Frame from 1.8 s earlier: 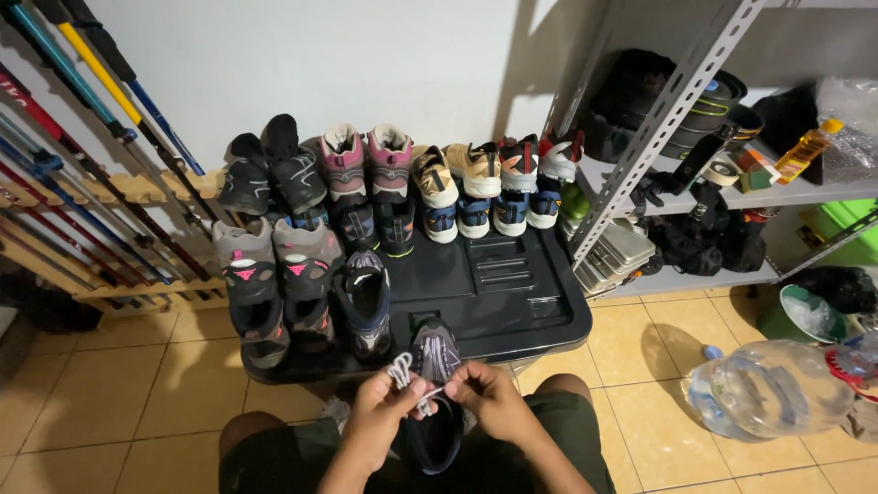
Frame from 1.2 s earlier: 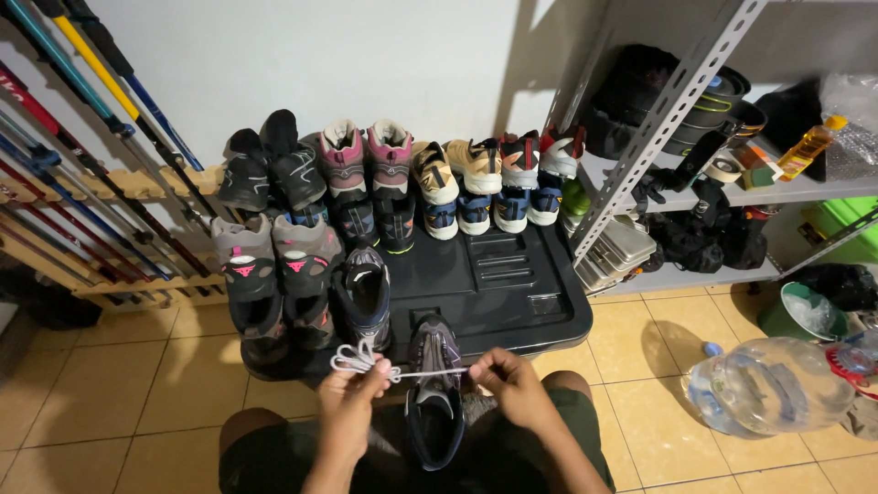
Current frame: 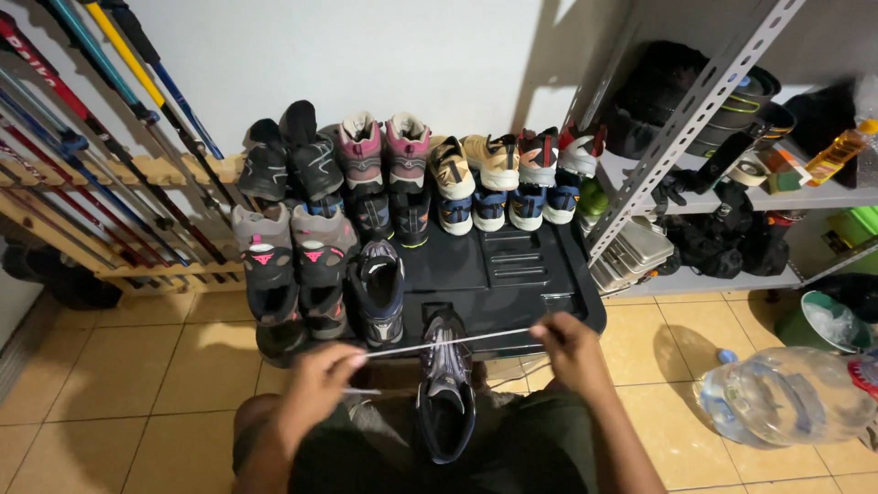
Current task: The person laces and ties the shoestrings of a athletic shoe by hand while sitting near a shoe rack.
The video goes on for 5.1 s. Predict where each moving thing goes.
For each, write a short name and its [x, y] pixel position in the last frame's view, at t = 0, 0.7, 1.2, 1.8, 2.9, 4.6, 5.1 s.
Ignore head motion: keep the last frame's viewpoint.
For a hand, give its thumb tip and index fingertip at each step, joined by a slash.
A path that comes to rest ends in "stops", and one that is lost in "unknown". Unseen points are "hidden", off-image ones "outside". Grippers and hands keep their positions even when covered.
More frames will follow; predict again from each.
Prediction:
purple-gray athletic shoe: [444, 386] [444, 386] [444, 386] [445, 403] [450, 409] [444, 418] [444, 418]
light gray shoelace: [442, 343] [411, 382] [433, 348] [458, 360] [448, 357] [441, 361] [443, 349]
left hand: [359, 361]/[368, 353] [281, 420]/[276, 400] [410, 355]/[414, 358] [435, 358]/[433, 340] [435, 365]/[437, 364] [260, 407]/[261, 396] [78, 463]/[74, 460]
right hand: [534, 330]/[538, 335] [532, 340]/[531, 339] [485, 351]/[482, 352] [479, 357]/[479, 365] [468, 367]/[467, 362] [744, 380]/[728, 372] unknown

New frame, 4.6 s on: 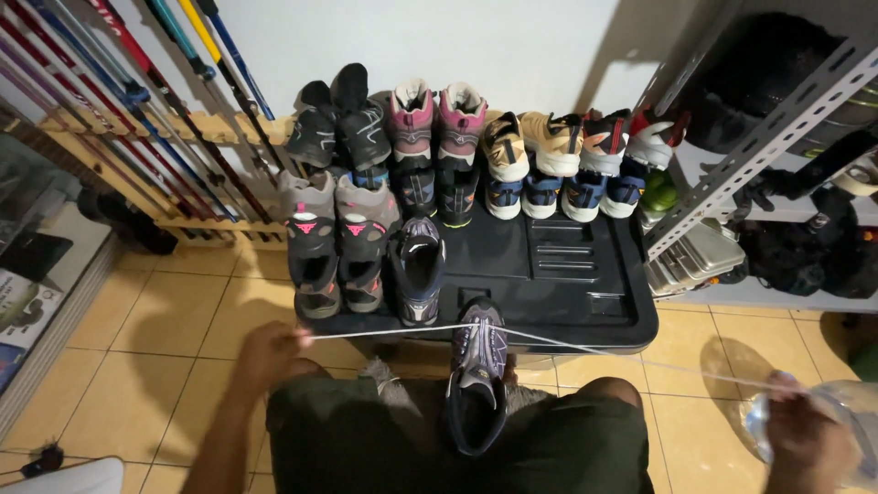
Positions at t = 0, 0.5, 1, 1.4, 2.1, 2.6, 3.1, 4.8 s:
light gray shoelace: [479, 325] [481, 316] [485, 313] [511, 351] [487, 338] [494, 338] [509, 351] [575, 449]
left hand: [308, 344]/[310, 335] [153, 370]/[150, 367] [238, 325]/[244, 318] [473, 329]/[467, 303] [523, 343]/[492, 319] [504, 348]/[498, 332] [514, 356]/[524, 358] outside

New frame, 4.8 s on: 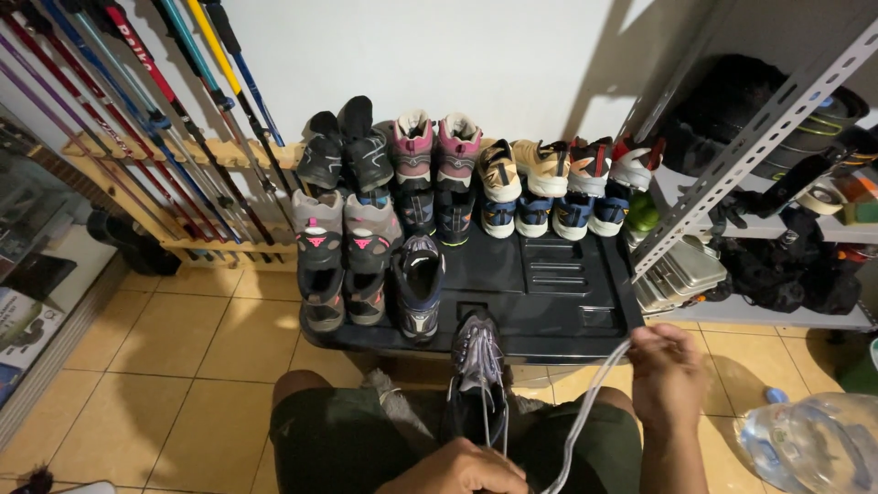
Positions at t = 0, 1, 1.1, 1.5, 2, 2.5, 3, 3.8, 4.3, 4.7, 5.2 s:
purple-gray athletic shoe: [479, 380] [479, 380] [479, 380] [479, 380] [479, 380] [479, 380] [479, 380] [475, 390] [477, 389] [476, 390] [472, 399]
light gray shoelace: [565, 453] [529, 437] [526, 438] [519, 431] [530, 434] [458, 354] [500, 401] [509, 410] [520, 441] [509, 312] [503, 325]
right hand: [638, 337]/[658, 331] [542, 394]/[534, 404] [535, 405]/[527, 414] [534, 394]/[517, 367] [546, 365]/[545, 346] [614, 344]/[618, 338] [523, 393]/[521, 376] [539, 371]/[531, 349] [554, 416]/[553, 418] [593, 332]/[592, 334] [513, 331]/[510, 326]

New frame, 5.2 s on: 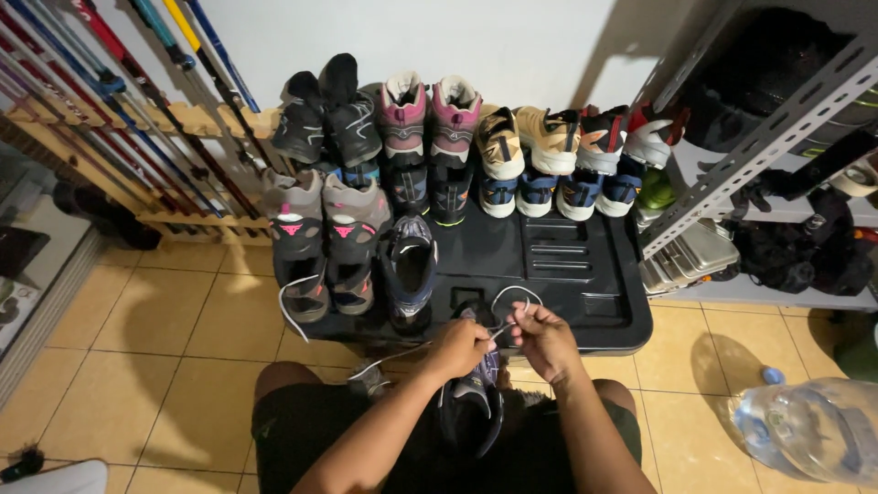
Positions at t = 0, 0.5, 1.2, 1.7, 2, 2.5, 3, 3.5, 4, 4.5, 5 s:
left hand: [495, 346]/[493, 341] [476, 340]/[479, 339] [477, 346]/[482, 342] [478, 346]/[482, 342] [477, 346]/[481, 342] [477, 344]/[481, 342] [475, 345]/[478, 344] [480, 347]/[483, 346] [494, 338]/[494, 344] [493, 330]/[491, 340] [484, 325]/[478, 329]
right hand: [516, 312]/[512, 306] [494, 330]/[499, 325] [494, 329]/[497, 319] [494, 327]/[498, 319] [493, 327]/[500, 321] [497, 329]/[503, 326] [490, 335]/[493, 328] [494, 335]/[495, 330] [504, 331]/[496, 328] [504, 333]/[498, 330] [480, 342]/[475, 337]

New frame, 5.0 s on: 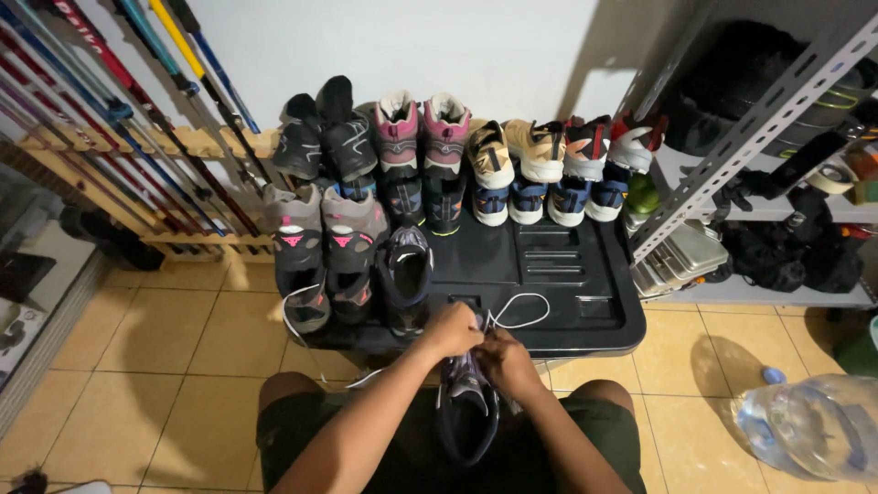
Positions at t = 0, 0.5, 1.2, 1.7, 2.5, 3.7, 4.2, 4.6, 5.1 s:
light gray shoelace: [497, 316] [495, 308] [517, 349] [496, 346] [491, 365] [459, 359] [482, 362] [489, 337] [442, 313]
left hand: [478, 337]/[473, 341] [461, 334]/[468, 330] [465, 328]/[471, 324] [461, 329]/[467, 326] [464, 330]/[469, 325] [444, 304]/[451, 297] [464, 322]/[455, 291] [472, 332]/[475, 336] [408, 318]/[408, 297]
right hand: [475, 354]/[471, 349] [474, 349]/[469, 345] [703, 400]/[719, 392] [521, 364]/[515, 349] [514, 430]/[497, 409] [487, 378]/[477, 369] [567, 381]/[562, 378] [500, 352]/[493, 355] [487, 343]/[482, 337]

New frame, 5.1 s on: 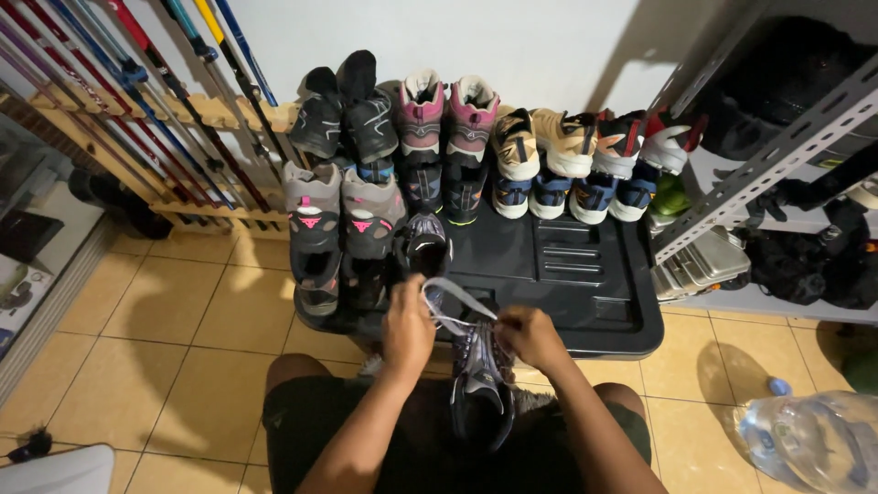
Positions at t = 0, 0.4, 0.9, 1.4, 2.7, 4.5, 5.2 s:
light gray shoelace: [456, 298] [458, 299] [465, 309] [466, 308] [464, 312] hidden [474, 319]
left hand: [421, 301]/[423, 279] [478, 341]/[466, 321] [479, 342]/[464, 321] [478, 339]/[469, 327] [476, 335]/[470, 327] unknown
right hand: [499, 331]/[494, 325] [482, 324]/[485, 317] [478, 319]/[480, 312] [481, 323]/[481, 318] [477, 318]/[477, 315] [488, 317]/[491, 312] [488, 326]/[497, 321]

